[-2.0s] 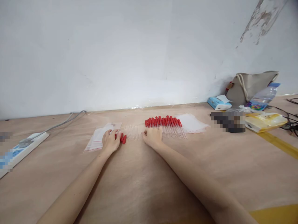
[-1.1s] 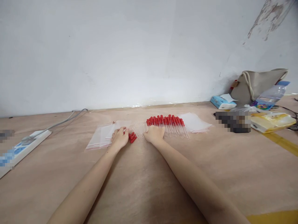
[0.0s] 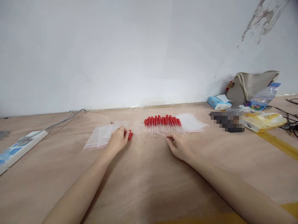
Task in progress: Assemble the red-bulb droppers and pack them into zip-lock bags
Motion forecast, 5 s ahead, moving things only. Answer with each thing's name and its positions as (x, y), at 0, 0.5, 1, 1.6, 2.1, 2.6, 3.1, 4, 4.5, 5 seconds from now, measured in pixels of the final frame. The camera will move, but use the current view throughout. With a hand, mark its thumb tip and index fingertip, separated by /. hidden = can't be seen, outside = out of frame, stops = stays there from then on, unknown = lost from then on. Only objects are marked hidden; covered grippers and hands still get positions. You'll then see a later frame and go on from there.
red rubber bulb: hidden (132, 129) (144, 148) (145, 154) (145, 151) (146, 124) (143, 124) stops
clear dropper tube: (162, 134) (159, 140) (155, 147) (155, 153) (154, 152) (153, 132) hidden hidden hidden hidden
red rubber bulb: hidden (138, 138) (138, 138) (138, 138) (138, 138) (138, 138) (135, 138) (136, 146) (135, 143) (147, 149)
clear dropper tube: hidden hidden hidden hidden hidden hidden hidden hidden (147, 126) (158, 145)
left hand: (128, 132)/(127, 134) (130, 133)/(134, 128) (145, 149)/(147, 149) (148, 155)/(150, 155) (148, 153)/(149, 153) (138, 139)/(136, 138) (134, 141)/(132, 143) (138, 146)/(137, 148) (137, 144)/(138, 142) (150, 151)/(151, 149)
right hand: (169, 139)/(166, 139) (165, 143)/(164, 144) (161, 149)/(160, 149) (161, 151)/(161, 154) (159, 152)/(160, 155) (155, 134)/(155, 139) (146, 131)/(147, 134) (142, 133)/(142, 134) (149, 129)/(149, 130) (165, 147)/(161, 146)

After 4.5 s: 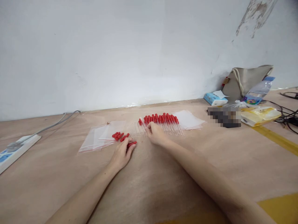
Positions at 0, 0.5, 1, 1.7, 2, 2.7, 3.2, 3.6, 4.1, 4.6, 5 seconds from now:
red rubber bulb: (132, 144) (144, 149) (143, 148) (143, 155) (143, 156) (145, 124) (143, 122) hidden hidden hidden hidden
clear dropper tube: (144, 125) (156, 144) (153, 147) (154, 153) (153, 153) (152, 131) hidden hidden hidden hidden hidden
left hand: (135, 144)/(135, 142) (148, 151)/(149, 148) (147, 150)/(147, 150) (149, 155)/(149, 157) (149, 156)/(149, 158) (144, 152)/(145, 151) (143, 153)/(145, 151) (143, 153)/(145, 152) (128, 139)/(125, 137) (125, 137)/(124, 139) (125, 137)/(126, 137)
right hand: (146, 128)/(147, 129) (162, 146)/(159, 145) (160, 150)/(156, 149) (159, 150)/(156, 152) (157, 151)/(155, 153) (154, 131)/(156, 136) (145, 127)/(146, 131) (140, 128)/(140, 129) (139, 129)/(139, 130) (165, 143)/(165, 145) (165, 144)/(166, 146)

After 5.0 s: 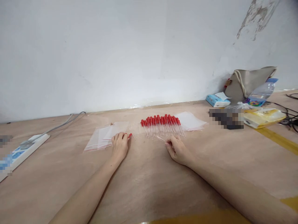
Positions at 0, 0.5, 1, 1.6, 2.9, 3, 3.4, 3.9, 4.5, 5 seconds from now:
red rubber bulb: (130, 135) (139, 141) (146, 145) (146, 148) (144, 151) (148, 140) (159, 119) hidden hidden hidden
clear dropper tube: (162, 139) (160, 140) (158, 144) (156, 149) (153, 152) (157, 143) hidden hidden hidden hidden
red rubber bulb: hidden hidden (127, 139) (127, 139) (127, 139) (127, 139) (127, 139) (128, 138) (128, 138) (144, 147)
left hand: (128, 137)/(129, 137) (138, 143)/(140, 141) (146, 148)/(147, 146) (148, 150)/(150, 149) (146, 152)/(148, 148) (143, 150)/(144, 140) (143, 151)/(145, 150) (139, 145)/(140, 144) (129, 140)/(127, 137) (146, 148)/(145, 148)
right hand: (167, 144)/(168, 146) (167, 144)/(162, 141) (165, 148)/(160, 145) (163, 151)/(158, 151) (159, 153)/(158, 155) (162, 145)/(162, 148) (163, 121)/(164, 126) (154, 128)/(154, 130) (140, 131)/(141, 133) (162, 143)/(159, 143)

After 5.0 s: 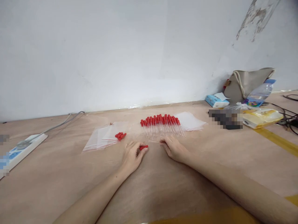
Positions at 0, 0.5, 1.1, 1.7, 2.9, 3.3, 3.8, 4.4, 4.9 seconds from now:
red rubber bulb: (144, 147) (146, 148) (148, 154) (147, 154) (163, 120) hidden hidden hidden hidden
clear dropper tube: (155, 142) (154, 147) (155, 152) (155, 153) (165, 128) hidden hidden hidden hidden
red rubber bulb: hidden hidden hidden hidden (131, 135) (131, 135) (131, 135) (147, 150) (146, 147)
clear dropper tube: hidden hidden hidden hidden hidden hidden hidden (163, 134) (158, 145)
left hand: (146, 148)/(145, 148) (147, 149)/(148, 148) (150, 154)/(150, 156) (150, 154)/(150, 156) (132, 138)/(131, 129) (131, 138)/(132, 135) (130, 136)/(132, 135) (144, 152)/(148, 151) (146, 148)/(149, 147)
right hand: (162, 143)/(159, 143) (165, 149)/(156, 146) (167, 150)/(157, 150) (161, 152)/(154, 152) (166, 124)/(167, 127) (144, 129)/(144, 132) (142, 131)/(143, 132) (167, 140)/(163, 137) (165, 147)/(164, 147)

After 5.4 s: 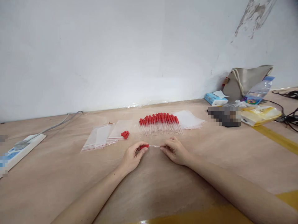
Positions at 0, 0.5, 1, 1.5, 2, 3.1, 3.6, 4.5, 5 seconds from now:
red rubber bulb: (144, 146) (147, 154) (148, 155) (147, 155) (150, 139) (152, 116) hidden hidden hidden
clear dropper tube: (156, 146) (157, 150) (158, 153) (156, 153) (159, 143) hidden hidden hidden hidden
red rubber bulb: hidden hidden hidden hidden hidden (124, 133) (120, 132) (149, 147) (149, 152)
clear dropper tube: hidden hidden hidden hidden hidden hidden (144, 127) (158, 146) (158, 152)
left hand: (146, 149)/(148, 146) (150, 154)/(152, 154) (152, 156)/(153, 157) (151, 156)/(153, 156) (138, 144)/(138, 137) (126, 134)/(126, 133) (121, 132)/(122, 131) (150, 150)/(152, 147) (151, 153)/(154, 154)
right hand: (162, 149)/(162, 150) (165, 148)/(161, 150) (164, 151)/(163, 154) (161, 152)/(163, 158) (164, 144)/(162, 147) (141, 131)/(143, 133) (147, 131)/(148, 134) (164, 150)/(162, 149) (164, 153)/(161, 153)

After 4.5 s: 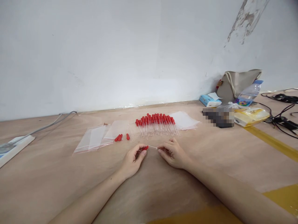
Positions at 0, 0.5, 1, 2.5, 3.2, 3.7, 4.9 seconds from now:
red rubber bulb: (145, 148) (145, 153) (146, 159) (148, 117) hidden hidden hidden
clear dropper tube: (154, 147) (154, 153) (154, 157) hidden hidden hidden hidden
red rubber bulb: (117, 139) (117, 139) (117, 139) (117, 139) (114, 139) (126, 137) (144, 153)
clear dropper tube: hidden hidden hidden hidden hidden (158, 137) (151, 151)
left hand: (146, 151)/(148, 148) (147, 155)/(149, 155) (150, 160)/(152, 161) (141, 153)/(145, 152) (117, 137)/(116, 139) (127, 139)/(129, 136) (146, 154)/(147, 155)
right hand: (160, 151)/(158, 150) (160, 154)/(157, 154) (159, 155)/(159, 158) (147, 123)/(149, 125) (136, 129)/(137, 128) (166, 142)/(160, 139) (157, 149)/(154, 150)

